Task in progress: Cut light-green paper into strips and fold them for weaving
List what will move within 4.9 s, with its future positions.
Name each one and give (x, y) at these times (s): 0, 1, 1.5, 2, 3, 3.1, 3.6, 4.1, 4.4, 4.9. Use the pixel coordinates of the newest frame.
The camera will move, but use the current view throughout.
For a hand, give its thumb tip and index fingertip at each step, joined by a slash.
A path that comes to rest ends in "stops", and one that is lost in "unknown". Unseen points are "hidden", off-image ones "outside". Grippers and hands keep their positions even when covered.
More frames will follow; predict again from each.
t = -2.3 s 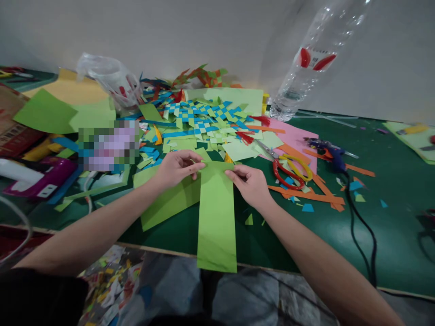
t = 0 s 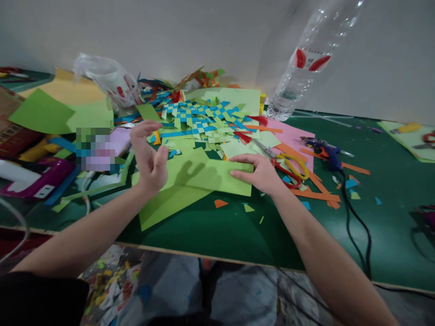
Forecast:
light-green paper strip: (216, 176) (213, 179) (211, 181) (216, 181) (205, 179) stops
scissors with red and yellow handles: (280, 163) (280, 163) (280, 163) (280, 163) (282, 160) (282, 160) (275, 162) (275, 183) (276, 184) (268, 186)
right hand: (230, 172)/(230, 162) (211, 201)/(207, 193) (235, 200)/(233, 199) (267, 172)/(266, 176) unknown

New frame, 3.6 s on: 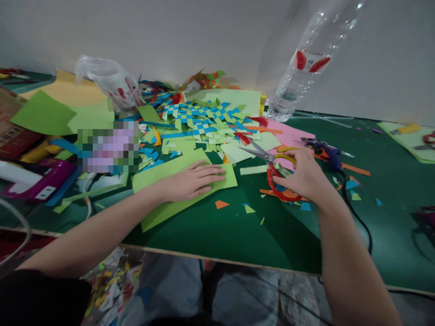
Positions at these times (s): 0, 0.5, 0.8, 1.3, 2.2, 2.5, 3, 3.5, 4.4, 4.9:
scissors with red and yellow handles: (276, 164) (276, 185) (278, 186) (270, 188) (269, 186) (267, 187) (275, 186) (264, 186) (260, 187) (258, 187)
right hand: (274, 175)/(278, 158) (280, 193)/(274, 176) (282, 193)/(275, 179) (275, 196)/(268, 180) (275, 195)/(266, 180) (273, 195)/(264, 180) (281, 195)/(272, 179) (267, 193)/(260, 179) (264, 196)/(258, 181) (261, 197)/(255, 182)

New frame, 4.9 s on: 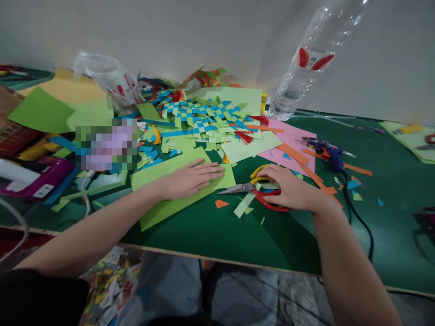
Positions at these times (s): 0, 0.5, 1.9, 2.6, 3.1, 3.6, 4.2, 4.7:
scissors with red and yellow handles: (258, 187) (255, 187) (259, 188) (257, 188) (255, 186) (257, 189) (252, 192) (252, 195)

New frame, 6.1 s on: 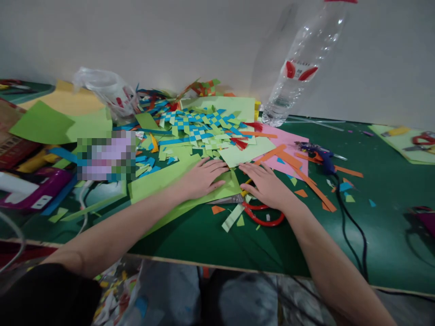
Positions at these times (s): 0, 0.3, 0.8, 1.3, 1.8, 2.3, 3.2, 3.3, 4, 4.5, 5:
left hand: (226, 182)/(228, 170) (227, 184)/(230, 172) (224, 180)/(230, 171) (211, 162)/(214, 154) (212, 163)/(214, 154) (212, 163)/(214, 154) (212, 163)/(214, 154) (212, 163)/(214, 154) (211, 162)/(214, 154) (220, 186)/(228, 176) (214, 192)/(226, 186)
right hand: (240, 185)/(237, 167) (240, 184)/(237, 168) (234, 183)/(232, 170) (228, 180)/(226, 169) (229, 174)/(231, 164) (230, 171)/(235, 163) (229, 177)/(229, 162) (229, 174)/(231, 155) (230, 178)/(230, 173) (238, 188)/(244, 185) (252, 207)/(250, 190)

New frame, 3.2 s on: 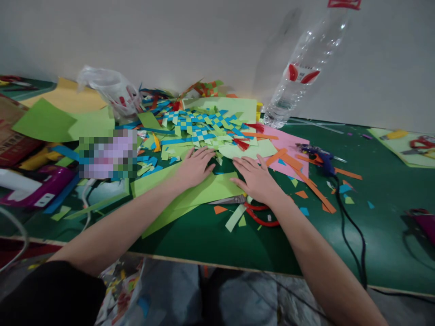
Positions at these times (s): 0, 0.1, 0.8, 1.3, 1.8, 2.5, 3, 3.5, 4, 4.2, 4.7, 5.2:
left hand: (214, 163)/(216, 155) (214, 163)/(216, 155) (213, 162)/(216, 154) (222, 186)/(231, 176) (216, 192)/(229, 186) (213, 186)/(228, 185) (204, 182)/(226, 181) stops
right hand: (231, 177)/(231, 162) (231, 175)/(234, 156) (232, 179)/(233, 174) (241, 189)/(246, 186) (254, 207)/(252, 191) (258, 208)/(252, 192) (257, 205)/(251, 189) (259, 206)/(251, 190) (252, 206)/(248, 193) (249, 207)/(246, 193) (252, 208)/(247, 195) (256, 206)/(252, 193)

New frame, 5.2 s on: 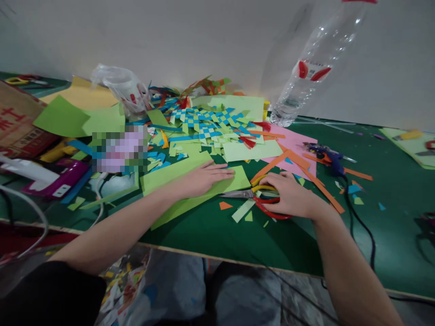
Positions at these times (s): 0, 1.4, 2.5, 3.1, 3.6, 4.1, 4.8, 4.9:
left hand: (210, 179)/(233, 178) (217, 179)/(233, 177) (222, 186)/(235, 181) (222, 185)/(233, 179) (222, 184)/(235, 179) (217, 181)/(235, 180) (214, 181)/(235, 181) (213, 181)/(234, 181)
right hand: (262, 203)/(259, 190) (254, 205)/(250, 194) (260, 201)/(256, 190) (263, 199)/(260, 189) (261, 199)/(257, 187) (259, 198)/(254, 185) (258, 201)/(255, 189) (258, 201)/(255, 189)

